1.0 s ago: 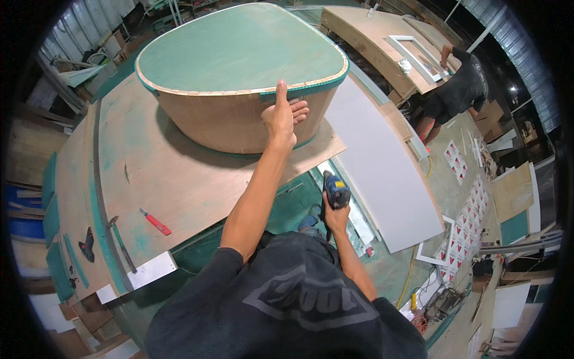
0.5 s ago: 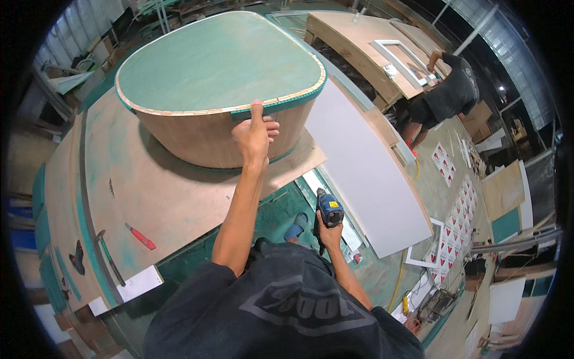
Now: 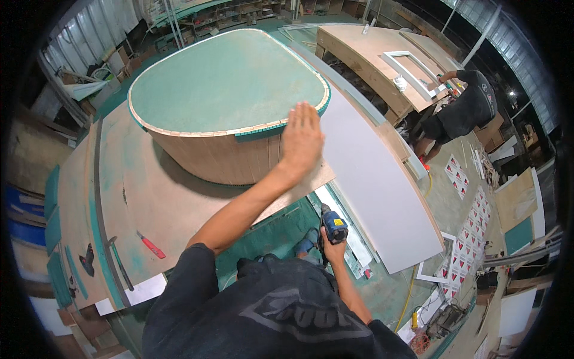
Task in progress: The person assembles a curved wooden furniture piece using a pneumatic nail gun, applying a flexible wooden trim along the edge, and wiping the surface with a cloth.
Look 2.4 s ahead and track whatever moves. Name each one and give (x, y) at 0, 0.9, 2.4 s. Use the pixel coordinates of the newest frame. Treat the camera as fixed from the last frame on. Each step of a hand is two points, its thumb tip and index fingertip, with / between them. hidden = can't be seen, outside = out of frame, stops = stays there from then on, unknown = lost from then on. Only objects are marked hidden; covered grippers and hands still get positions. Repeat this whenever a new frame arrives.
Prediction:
blue pneumatic nail gun: (334, 225) (353, 226) (193, 218)
left hand: (320, 132)/(311, 106) (324, 93)/(311, 69) (214, 266)/(193, 256)
right hand: (323, 228)/(329, 228) (346, 224)/(346, 228) (186, 220)/(183, 222)

